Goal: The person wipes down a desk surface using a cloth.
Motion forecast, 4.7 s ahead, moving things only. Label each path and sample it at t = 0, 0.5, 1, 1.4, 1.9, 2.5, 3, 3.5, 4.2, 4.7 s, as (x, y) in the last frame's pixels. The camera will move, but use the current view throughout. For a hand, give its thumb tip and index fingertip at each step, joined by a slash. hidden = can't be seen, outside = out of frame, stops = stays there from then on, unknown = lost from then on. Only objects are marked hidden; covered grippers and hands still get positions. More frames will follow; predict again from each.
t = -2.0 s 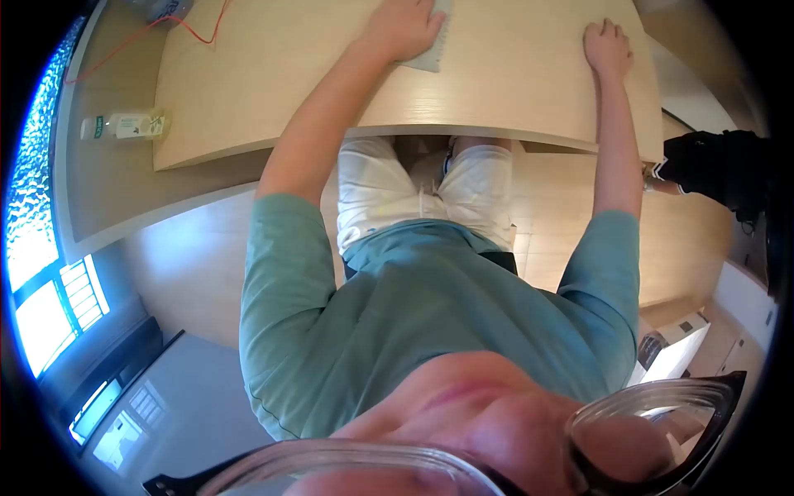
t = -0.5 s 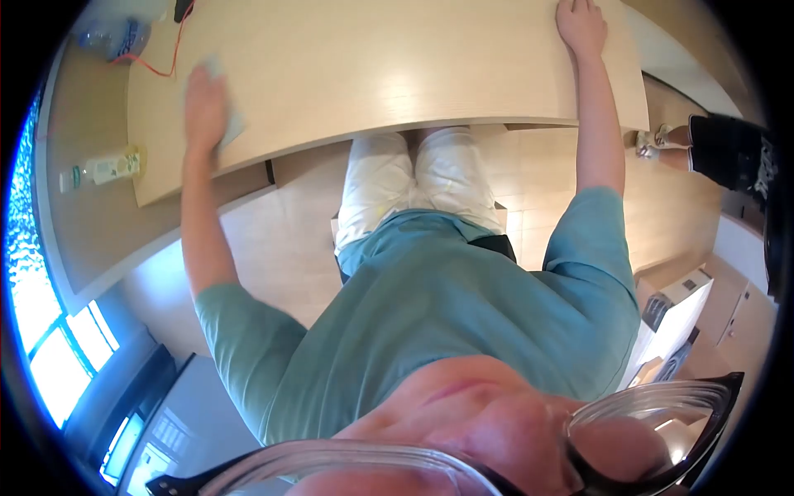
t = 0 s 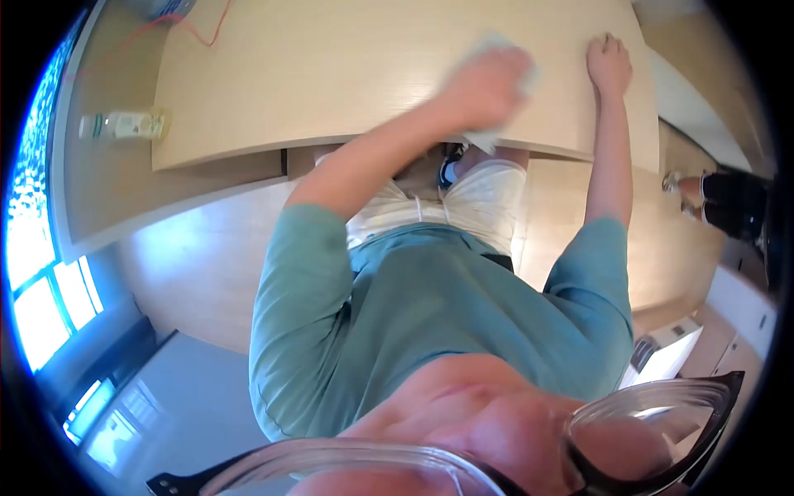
light gray-green cleaning cloth: (499, 87) (249, 51) (557, 82) (543, 82) (557, 67) (629, 13) (620, 7) (647, 81) (626, 24) outside
left hand: (525, 96)/(525, 59) (251, 16)/(234, 17) (586, 92)/(574, 51) (579, 94)/(570, 52) outside outside outside outside outside outside
right hand: (592, 38)/(607, 32) (593, 37)/(607, 30) (599, 38)/(607, 31) (605, 36)/(606, 33) (566, 61)/(572, 44) (622, 9)/(636, 8) (623, 3)/outside (636, 79)/(650, 69) (619, 21)/(631, 14) outside

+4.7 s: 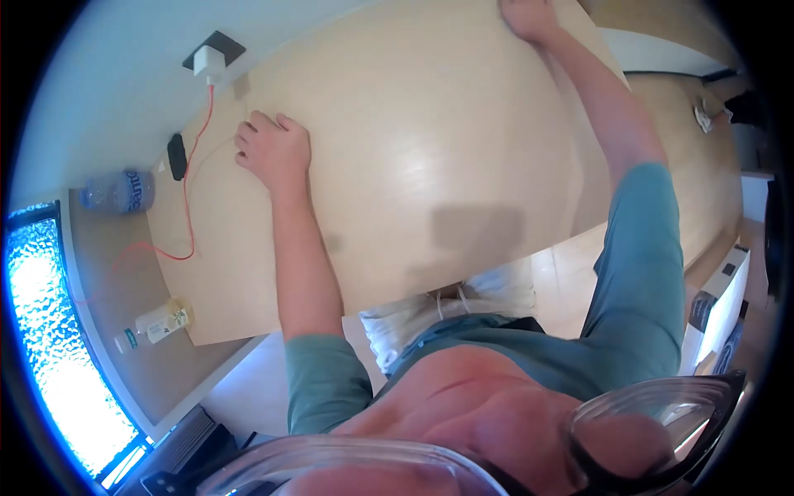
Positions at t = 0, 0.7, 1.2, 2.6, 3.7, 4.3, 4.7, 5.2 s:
light gray-green cleaning cloth: (507, 17) (378, 13) (498, 6) (533, 37) (523, 47) (374, 73) (496, 38) (496, 42)
left hand: (281, 118)/(261, 121) (280, 117)/(262, 117) (266, 122)/(259, 124) (267, 125)/(262, 119) (238, 132)/(263, 110) (255, 116)/(271, 110) unknown
right hand: outside (374, 34)/(375, 14) (499, 17)/outside (516, 49)/(514, 41) (505, 54)/(499, 28) (366, 86)/(359, 75) (477, 43)/(475, 16) (270, 250)/(267, 238)

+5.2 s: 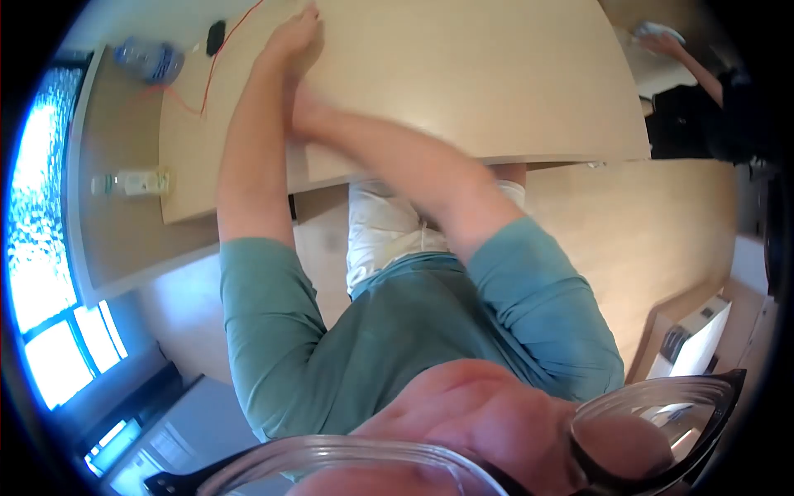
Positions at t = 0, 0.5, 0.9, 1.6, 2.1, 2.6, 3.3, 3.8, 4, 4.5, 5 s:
light gray-green cleaning cloth: (525, 3) (525, 7) (261, 108) outside (230, 107) (570, 30) (299, 61) (557, 24) (534, 8) (292, 33) (566, 31)
left hand: (315, 7)/(315, 11) (281, 26)/(279, 29) (274, 36)/(273, 29) (270, 45)/(267, 29) (290, 28)/(287, 27) (292, 39)/(285, 25) (252, 41)/(258, 39) (272, 36)/(272, 39) (275, 38)/(272, 39) (257, 41)/(266, 47) (264, 37)/(269, 41)
right hand: (274, 112)/(274, 105) (510, 5)/outside (229, 128)/(225, 110) (425, 4)/outside (229, 115)/(218, 108) (563, 28)/(572, 17) (277, 72)/(280, 58) (546, 16)/(557, 6) (519, 3)/outside (279, 50)/(276, 35) (555, 25)/(567, 15)

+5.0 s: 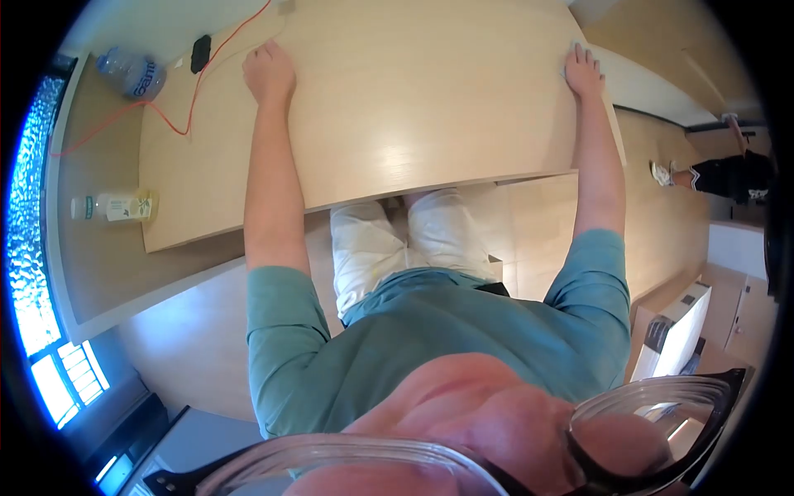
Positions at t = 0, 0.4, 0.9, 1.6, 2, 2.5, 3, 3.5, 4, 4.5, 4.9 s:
light gray-green cleaning cloth: (579, 57) (475, 31) (476, 45) (375, 104) (496, 107) (599, 88) outside outside (564, 13) outside (335, 12)
left hand: (271, 43)/(273, 49) (279, 48)/(274, 49) (281, 49)/(286, 49) (286, 57)/(287, 58) (287, 54)/(288, 58) (280, 51)/(276, 47) stops
right hand: (570, 52)/(579, 41) (451, 43)/(453, 39) (462, 50)/(460, 43) (357, 128)/(353, 106) (482, 127)/(479, 101) (592, 78)/(600, 65) outside (347, 11)/outside (561, 14)/(564, 6) outside (321, 28)/(320, 15)

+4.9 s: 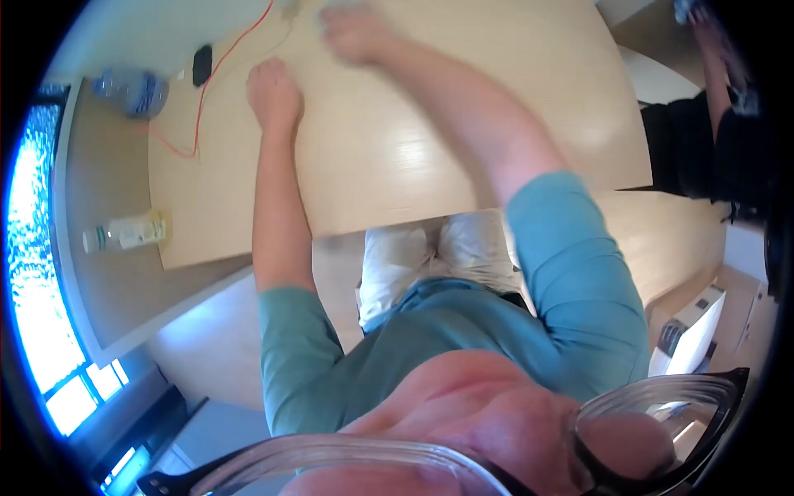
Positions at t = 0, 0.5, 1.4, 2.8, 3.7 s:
light gray-green cleaning cloth: (342, 19) (371, 7) (292, 67) (319, 61) (352, 88)
left hand: (281, 62)/(282, 66) (255, 66)/(260, 63) (252, 62)/(251, 55) (229, 87)/(248, 71) (258, 79)/(270, 66)
right hand: (328, 37)/(326, 22) (359, 16)/outside (274, 96)/(267, 71) (307, 70)/(306, 48) (334, 104)/(332, 80)

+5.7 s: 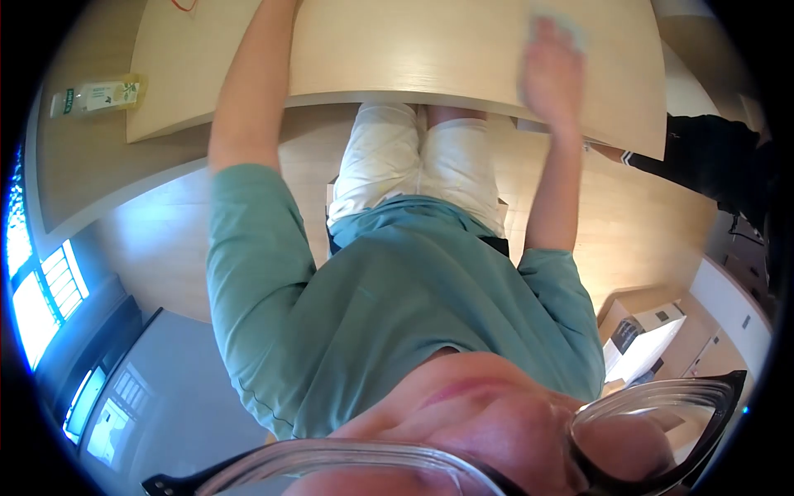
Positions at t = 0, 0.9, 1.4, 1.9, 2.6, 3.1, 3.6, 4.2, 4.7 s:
light gray-green cleaning cloth: hidden hidden hidden outside (665, 123) (663, 137) (660, 63) outside hidden

